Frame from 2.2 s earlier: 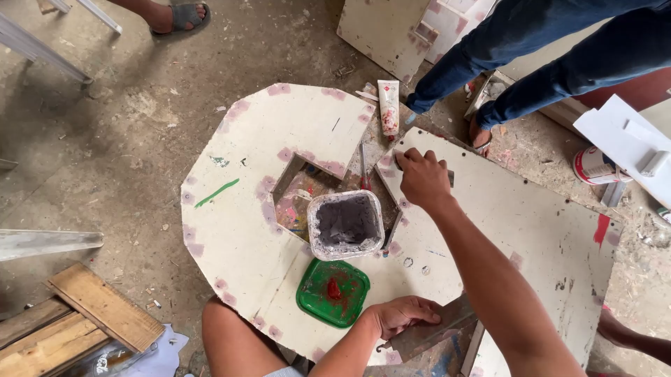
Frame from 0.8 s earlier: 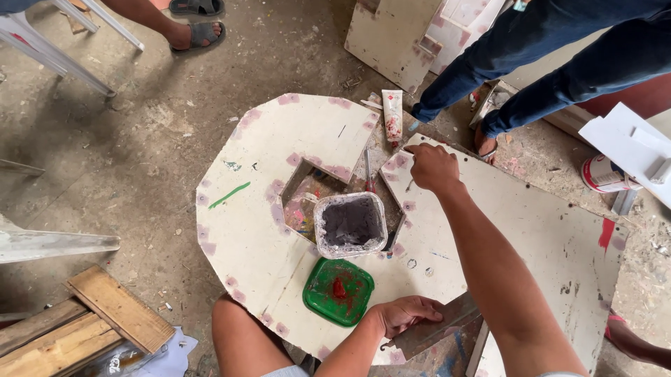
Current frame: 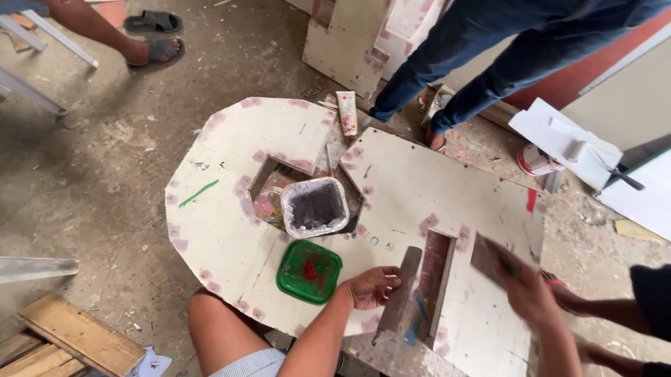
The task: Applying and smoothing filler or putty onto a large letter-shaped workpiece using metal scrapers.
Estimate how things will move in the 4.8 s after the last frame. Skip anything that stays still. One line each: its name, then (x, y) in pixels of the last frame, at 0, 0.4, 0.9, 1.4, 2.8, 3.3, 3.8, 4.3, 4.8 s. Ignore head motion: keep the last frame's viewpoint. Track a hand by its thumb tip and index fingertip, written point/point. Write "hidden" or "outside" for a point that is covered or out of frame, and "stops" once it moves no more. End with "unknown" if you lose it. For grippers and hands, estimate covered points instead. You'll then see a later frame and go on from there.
long narrow metal scraper: (399, 290) (424, 298) (442, 320) (424, 306) (397, 295) stops
wide dark metal scraper: (497, 266) (479, 321) (485, 365) outside (413, 177) (380, 135) (377, 142) (377, 153) (377, 138)
left hand: (400, 283)/(401, 276) (418, 289)/(412, 288) (437, 307)/(432, 311) (414, 296)/(407, 300) (398, 279)/(400, 276) stops
right hand: (494, 265)/(488, 242) (493, 325)/(492, 300) (486, 352)/(468, 320) (518, 354)/(511, 339) (407, 173)/(399, 157) (378, 138)/(368, 134) (373, 149)/(360, 136) (370, 161)/(354, 148) (373, 145)/(356, 137)

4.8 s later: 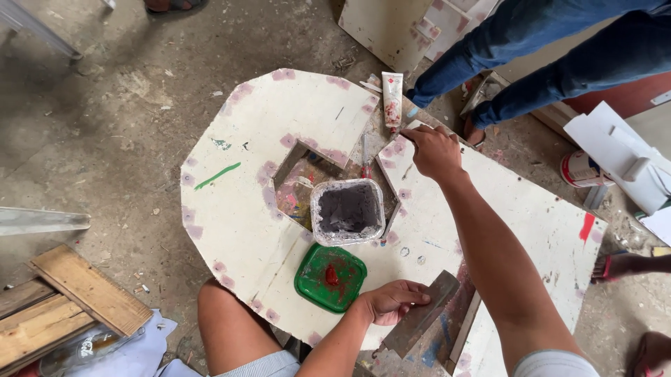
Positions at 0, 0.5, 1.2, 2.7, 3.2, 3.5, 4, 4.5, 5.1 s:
long narrow metal scraper: (421, 314) (421, 313) (420, 313) (422, 313) (428, 314) (478, 334) outside outside outside
wide dark metal scraper: (425, 135) (432, 132) (442, 104) (443, 115) (541, 305) (548, 345) outside outside outside
left hand: (429, 300)/(433, 298) (428, 299)/(433, 298) (428, 299)/(432, 298) (427, 297)/(428, 294) (424, 296)/(426, 292) (467, 314)/(453, 317) (513, 373)/(499, 368) outside/(508, 375) outside
right hand: (419, 142)/(400, 130) (426, 136)/(408, 128) (434, 125)/(413, 116) (457, 118)/(448, 97) (569, 316)/(584, 276) (582, 365)/(585, 346) outside/(562, 373) outside outside

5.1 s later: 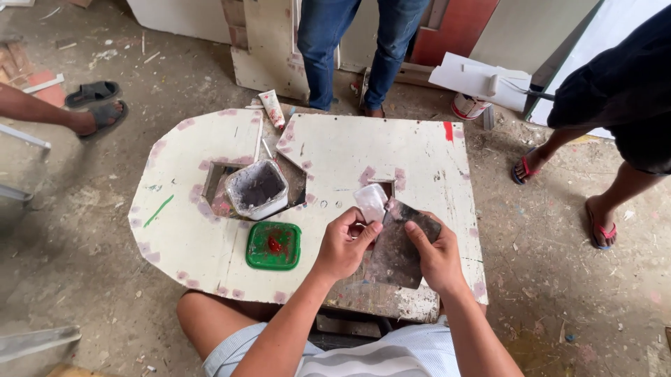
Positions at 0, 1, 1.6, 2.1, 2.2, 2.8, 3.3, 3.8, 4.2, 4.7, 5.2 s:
long narrow metal scraper: (372, 203) (351, 240) (359, 244) (359, 245) (356, 243) (345, 235) (345, 237) (344, 236) (353, 246) stops
wide dark metal scraper: (402, 245) (317, 118) (307, 113) (311, 119) (307, 118) (305, 106) (313, 117) (310, 96) (357, 112) (354, 121) (353, 122)
left hand: (378, 222)/(372, 227) (352, 228)/(350, 226) (359, 231)/(355, 229) (360, 232)/(356, 231) (357, 229)/(353, 229) (347, 224)/(342, 224) (348, 224)/(343, 225) (347, 224)/(346, 224) (356, 232)/(353, 232) stops
right hand: (405, 226)/(402, 217) (321, 123)/(313, 115) (309, 117)/(309, 118) (308, 127)/(302, 124) (308, 127)/(300, 123) (305, 110)/(296, 110) (305, 120)/(295, 113) (314, 98)/(300, 99) (353, 119)/(342, 114) (349, 127)/(339, 117) (346, 128)/(336, 117)

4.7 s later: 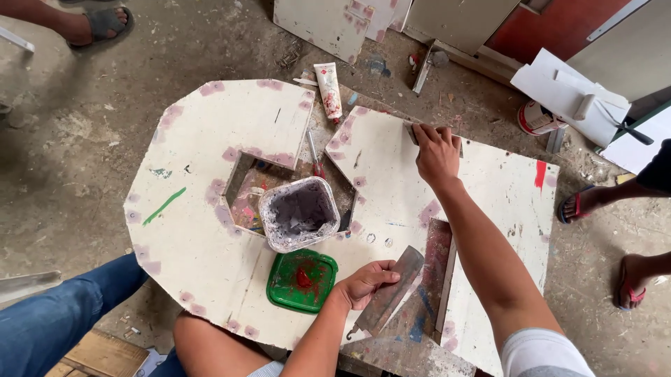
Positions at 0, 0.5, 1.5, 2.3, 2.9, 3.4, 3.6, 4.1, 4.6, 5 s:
long narrow metal scraper: (391, 291) (389, 292) (392, 292) (389, 290) (385, 292) (386, 292) (386, 292) (384, 291) (384, 286) (407, 294)
wide dark metal scraper: (433, 138) (432, 139) (425, 129) (515, 162) (496, 158) (492, 158) (490, 160) (494, 150) (527, 244) outside
right hand: (424, 145)/(415, 128) (421, 145)/(411, 127) (421, 136)/(414, 126) (507, 172)/(493, 152) (486, 163)/(476, 141) (478, 169)/(469, 144) (476, 171)/(468, 146) (490, 162)/(480, 143) (528, 247)/(510, 224) outside/(579, 365)

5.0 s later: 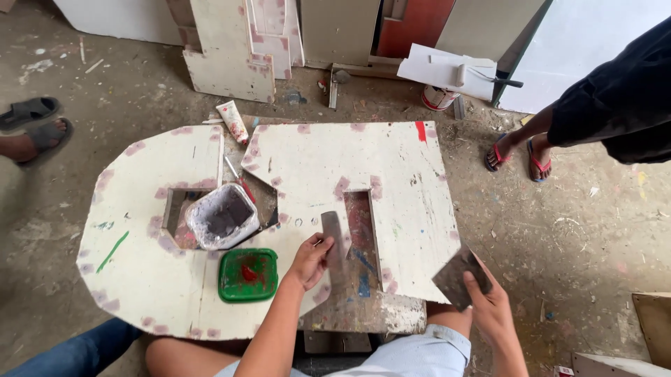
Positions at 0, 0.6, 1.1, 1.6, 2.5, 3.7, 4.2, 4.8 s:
long narrow metal scraper: (335, 256) (364, 260) (358, 257) (366, 255) (352, 237) (329, 251) stops
wide dark metal scraper: (460, 279) (411, 260) (409, 313) (417, 332) (397, 283) (433, 144) (406, 120) (409, 124)
left hand: (332, 241)/(327, 241) (351, 235)/(352, 255) (335, 231)/(339, 255) (342, 227)/(350, 244) (361, 247)/(350, 245) (328, 237)/(332, 232) stops
right hand: (467, 275)/(470, 256) (423, 254)/(415, 226) (408, 279)/(388, 291) (390, 292)/(392, 302) (408, 267)/(411, 254) (435, 149)/(421, 138) (408, 123)/(395, 119) (410, 130)/(394, 124)

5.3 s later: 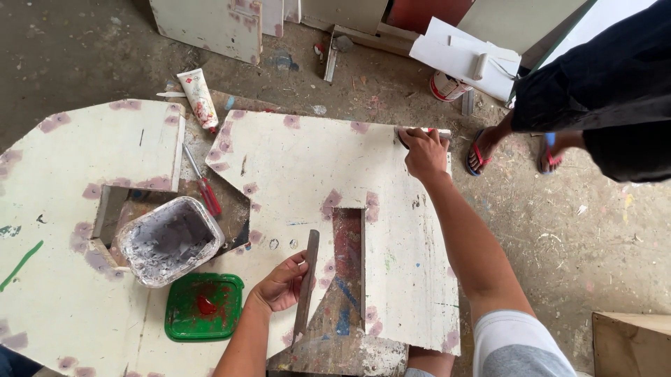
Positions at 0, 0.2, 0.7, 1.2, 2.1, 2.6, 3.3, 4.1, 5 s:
wide dark metal scraper: (423, 137) (422, 134) (423, 135) (420, 139) (412, 145) (422, 137) (424, 145) (439, 119) (537, 324)
right hand: (418, 150)/(400, 130) (427, 146)/(401, 132) (419, 144)/(400, 124) (410, 152)/(397, 131) (415, 154)/(391, 141) (419, 149)/(401, 126) (422, 160)/(400, 136) (441, 131)/(418, 114) (526, 330)/(528, 301)

